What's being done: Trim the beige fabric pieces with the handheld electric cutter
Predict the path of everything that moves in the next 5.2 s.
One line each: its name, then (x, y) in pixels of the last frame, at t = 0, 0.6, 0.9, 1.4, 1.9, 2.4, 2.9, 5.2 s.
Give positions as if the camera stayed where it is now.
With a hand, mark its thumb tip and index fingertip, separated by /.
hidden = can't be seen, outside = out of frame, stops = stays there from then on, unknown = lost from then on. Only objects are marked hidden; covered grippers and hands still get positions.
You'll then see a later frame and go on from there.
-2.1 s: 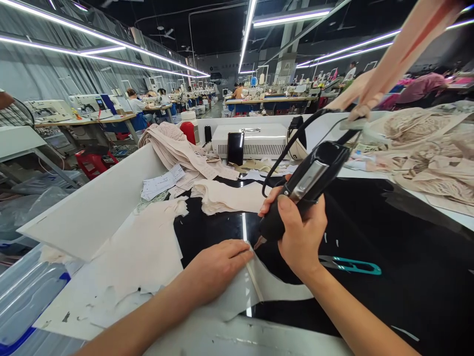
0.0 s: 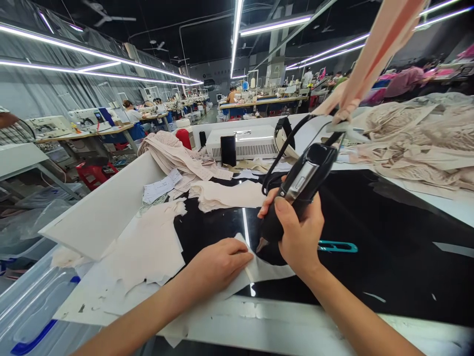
black handheld electric cutter: (300, 190) (294, 191) (303, 190) (310, 190) (342, 204) (338, 197) (324, 194) (345, 186)
beige fabric piece: (232, 281) (231, 282) (232, 282) (232, 281) (218, 266) (217, 264) (218, 264) (238, 191)
left hand: (248, 261)/(252, 263) (246, 263)/(252, 265) (243, 263)/(253, 264) (242, 262)/(253, 262) (265, 278)/(267, 275) (260, 276)/(269, 272) (264, 277)/(271, 270) (215, 172)/(218, 168)
right hand: (270, 195)/(279, 197) (263, 197)/(274, 197) (269, 199)/(279, 199) (278, 200)/(288, 200) (309, 217)/(318, 211) (305, 209)/(311, 204) (290, 204)/(296, 204) (255, 180)/(252, 181)

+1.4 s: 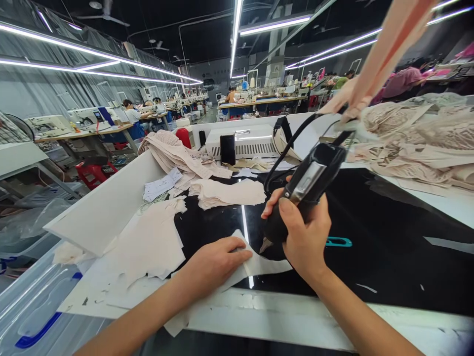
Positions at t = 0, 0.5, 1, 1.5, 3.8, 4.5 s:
black handheld electric cutter: (307, 188) (338, 201) (334, 194) (321, 192) (341, 184) hidden
beige fabric piece: (231, 276) (217, 261) (217, 260) (217, 260) (237, 189) (232, 195)
left hand: (241, 257)/(251, 258) (262, 272)/(265, 270) (258, 271)/(267, 267) (262, 271)/(268, 265) (215, 171)/(217, 166) (197, 188)/(193, 185)
right hand: (275, 196)/(285, 197) (304, 211)/(313, 207) (300, 204)/(306, 200) (286, 200)/(292, 200) (254, 178)/(251, 179) (243, 203)/(239, 198)

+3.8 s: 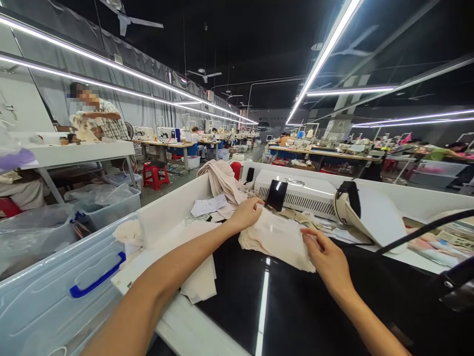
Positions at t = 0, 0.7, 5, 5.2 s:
beige fabric piece: hidden hidden outside (265, 348)
left hand: (260, 208)/(263, 205) (237, 218)/(233, 213) outside (245, 317)/(234, 323)
right hand: (305, 234)/(299, 233) (284, 256)/(279, 247) (320, 350)/(307, 353) (304, 319)/(303, 328)

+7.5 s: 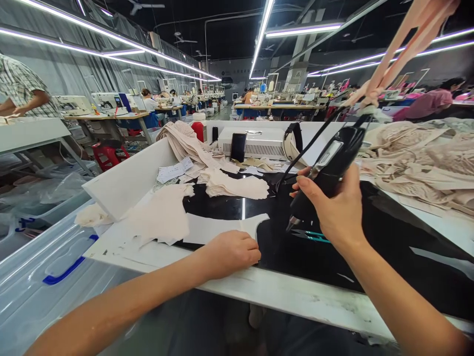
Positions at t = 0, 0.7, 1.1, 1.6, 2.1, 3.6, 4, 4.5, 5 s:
black handheld electric cutter: (328, 170) (320, 198) (315, 199) (314, 198) (314, 197) (310, 198) (315, 194) (309, 194) (307, 195)
left hand: (254, 256)/(248, 262) (254, 253)/(256, 259) (257, 250)/(257, 257) (256, 248)/(257, 250) (253, 255)/(257, 254) stops
right hand: (293, 176)/(316, 167) (280, 203)/(305, 202) (277, 205)/(302, 205) (276, 206)/(302, 204) (275, 205)/(303, 205) (277, 204)/(305, 202) (281, 199)/(308, 200) (277, 200)/(305, 200) (276, 201)/(302, 201)

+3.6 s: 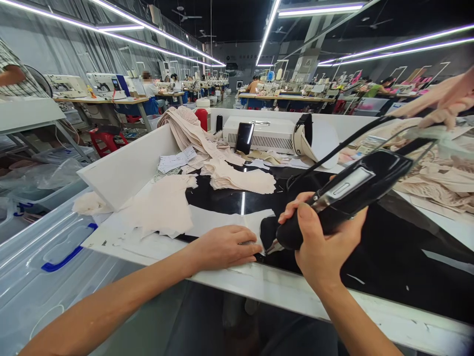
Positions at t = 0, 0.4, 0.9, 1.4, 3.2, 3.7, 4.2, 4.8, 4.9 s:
black handheld electric cutter: (344, 196) (351, 192) (343, 192) (341, 193) (348, 174) hidden hidden (337, 174) (334, 173)
beige fabric piece: (228, 222) (228, 222) (228, 222) (228, 223) (224, 234) (220, 233) stops
left hand: (259, 260)/(259, 251) (258, 260)/(259, 251) (258, 260)/(260, 251) (257, 260)/(260, 251) (268, 239)/(270, 236) (264, 237)/(269, 232) stops
right hand: (293, 200)/(323, 199) (298, 195)/(326, 197) (293, 196)/(323, 196) (291, 197)/(319, 198) (310, 172)/(336, 171) unknown

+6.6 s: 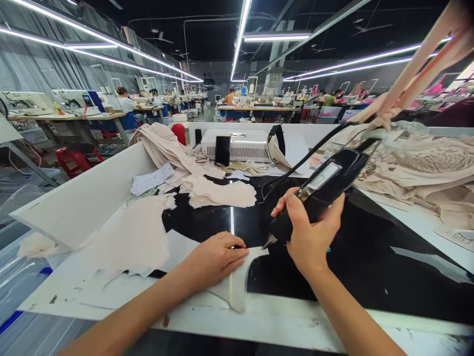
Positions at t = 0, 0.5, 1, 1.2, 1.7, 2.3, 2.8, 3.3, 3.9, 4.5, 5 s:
black handheld electric cutter: (320, 192) (304, 190) (315, 190) (322, 193) (321, 196) (323, 198) (337, 210) (334, 218) (327, 219) (337, 212) (313, 201)
beige fabric piece: (211, 261) (212, 262) (213, 262) (212, 260) (212, 261) (213, 261) (216, 249) (214, 249) (213, 248) (216, 246) (217, 246)
left hand: (244, 258)/(251, 257) (247, 260)/(252, 256) (248, 259)/(252, 256) (247, 258)/(251, 257) (247, 259)/(252, 256) (238, 258)/(248, 248) (224, 261)/(243, 262) (228, 252)/(240, 262) (231, 262)/(241, 263) (255, 309)/(254, 265) (260, 314)/(256, 268)
right hand: (281, 192)/(306, 192) (272, 193)/(295, 193) (283, 190)/(305, 193) (283, 194)/(306, 197) (282, 198)/(305, 200) (282, 200)/(310, 203) (287, 211)/(321, 214) (282, 218)/(315, 216) (276, 221)/(308, 214) (284, 212)/(316, 212) (271, 202)/(299, 204)

